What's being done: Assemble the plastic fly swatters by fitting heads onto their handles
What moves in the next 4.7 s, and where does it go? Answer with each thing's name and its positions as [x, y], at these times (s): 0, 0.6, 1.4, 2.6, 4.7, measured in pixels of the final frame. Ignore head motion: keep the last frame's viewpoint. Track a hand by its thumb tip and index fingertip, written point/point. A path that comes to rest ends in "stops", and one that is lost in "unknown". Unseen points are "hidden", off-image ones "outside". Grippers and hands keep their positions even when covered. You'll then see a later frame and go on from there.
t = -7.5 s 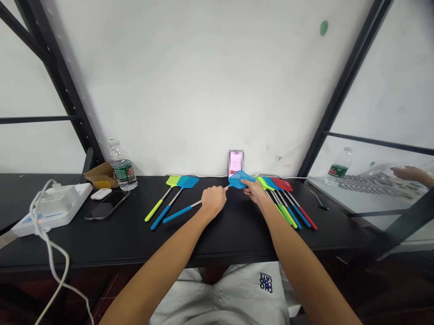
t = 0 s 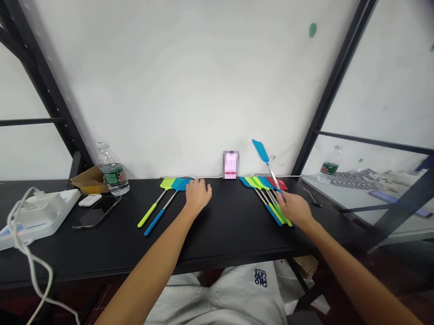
blue fly swatter head: [260, 150] [279, 184] stops
blue-grip metal swatter handle: [278, 189] [304, 206] stops
blue fly swatter head: [180, 184] [180, 184] hidden [229, 177] [224, 188]
blue swatter handle grip: [154, 222] [154, 222] hidden [183, 216] [178, 219]
metal swatter rod: [170, 200] hidden hidden [204, 198] [212, 195]
left hand: [208, 186]/[205, 187] [182, 194]/[175, 190] unknown
right hand: [277, 194]/[281, 201] [300, 205]/[307, 212] [219, 196]/[226, 200] [217, 181]/[215, 192] [231, 187]/[233, 189]

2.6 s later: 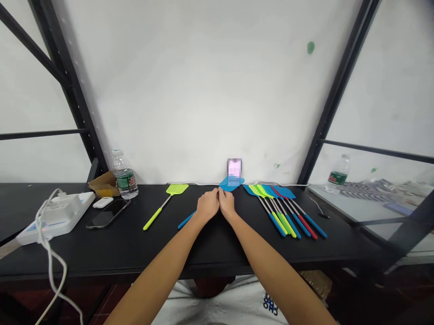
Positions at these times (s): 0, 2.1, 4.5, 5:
blue fly swatter head: [231, 183] [228, 195] [226, 199] [226, 199]
blue swatter handle grip: [186, 220] [181, 223] [207, 197] [200, 196]
metal swatter rod: [207, 203] [215, 201] [230, 192] [229, 192]
left hand: [217, 194]/[218, 197] [216, 200]/[214, 205] [212, 198]/[210, 199] [203, 198]/[201, 198]
right hand: [220, 187]/[218, 198] [234, 194]/[237, 196] unknown

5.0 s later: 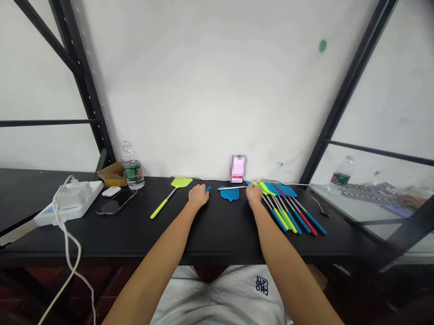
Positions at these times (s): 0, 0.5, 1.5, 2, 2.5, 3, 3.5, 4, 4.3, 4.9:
blue swatter handle grip: [205, 190] [206, 191] [206, 191] [207, 192] [210, 193] [211, 193] [211, 193] [212, 194] [214, 193] [207, 188]
metal swatter rod: [233, 188] [231, 188] hidden [233, 189] [232, 189] [232, 189] [233, 189] [232, 189] [231, 189] [220, 176]
left hand: [208, 192]/[205, 192] [209, 192]/[206, 192] [208, 193]/[206, 192] [207, 193]/[207, 192] [209, 194]/[210, 193] [210, 194]/[211, 193] [211, 194]/[212, 193] [212, 194]/[213, 194] [216, 194]/[217, 193] [209, 188]/[209, 188]

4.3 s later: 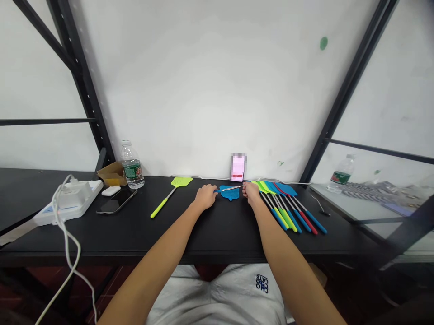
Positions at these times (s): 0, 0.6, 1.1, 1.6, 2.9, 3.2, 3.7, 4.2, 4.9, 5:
blue fly swatter head: [230, 193] [228, 191] [230, 191] [250, 177] [254, 179] stops
blue swatter handle grip: [214, 192] [207, 187] [207, 189] [208, 190] [210, 192] [210, 192] [210, 193] stops
metal swatter rod: [231, 188] [220, 175] [220, 179] [222, 182] [229, 184] stops
left hand: [216, 192]/[217, 192] [209, 187]/[209, 187] [212, 186]/[209, 190] [217, 187]/[212, 193] [221, 189]/[216, 195] stops
right hand: [244, 185]/[244, 183] [230, 185]/[238, 188] [229, 196]/[239, 189] [246, 177]/[248, 181] [247, 178]/[249, 181] [246, 177]/[248, 182] stops

